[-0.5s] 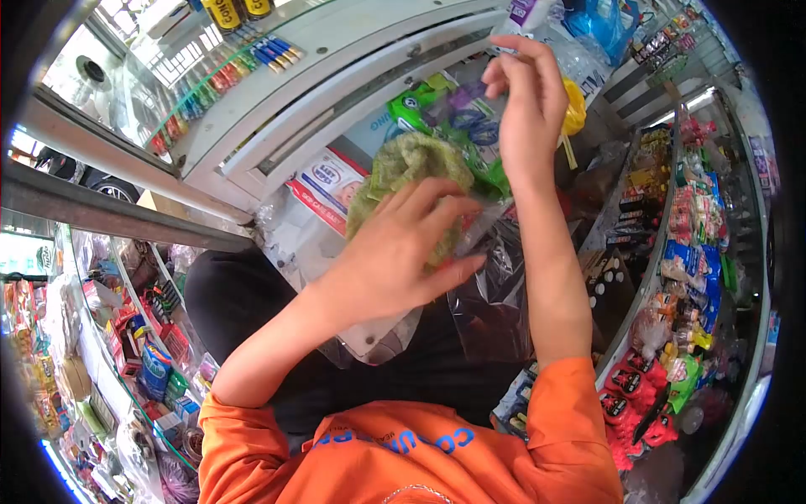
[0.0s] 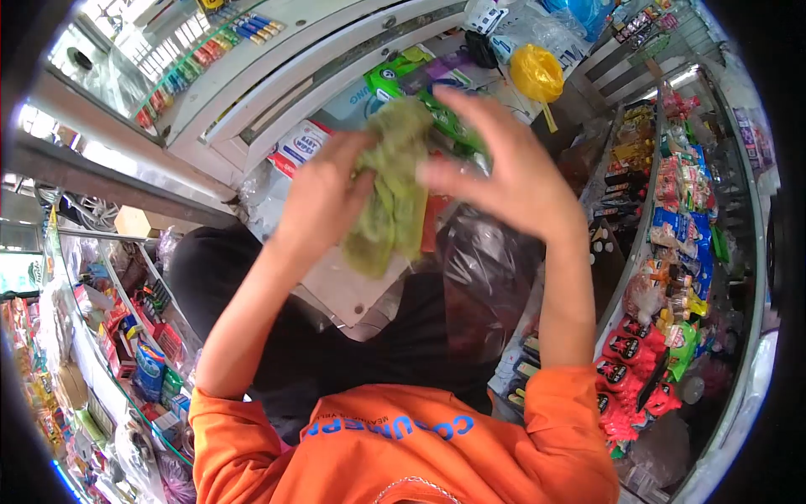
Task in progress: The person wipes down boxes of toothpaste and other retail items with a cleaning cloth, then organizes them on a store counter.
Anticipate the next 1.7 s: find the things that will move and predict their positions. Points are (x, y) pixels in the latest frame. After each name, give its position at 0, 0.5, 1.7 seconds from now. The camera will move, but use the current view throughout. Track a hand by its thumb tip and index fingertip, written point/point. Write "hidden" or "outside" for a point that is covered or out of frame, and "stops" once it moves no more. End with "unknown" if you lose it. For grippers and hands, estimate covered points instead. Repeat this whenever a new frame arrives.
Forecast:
green cleaning cloth: (388, 186) (245, 116) (332, 136)
clear plastic bag: (485, 275) (508, 199) (432, 141)
left hand: (369, 182)/(377, 143) (219, 153)/(179, 117) (410, 173)/(412, 157)
right hand: (429, 177)/(446, 97) (558, 169)/(550, 160) (398, 201)/(398, 116)

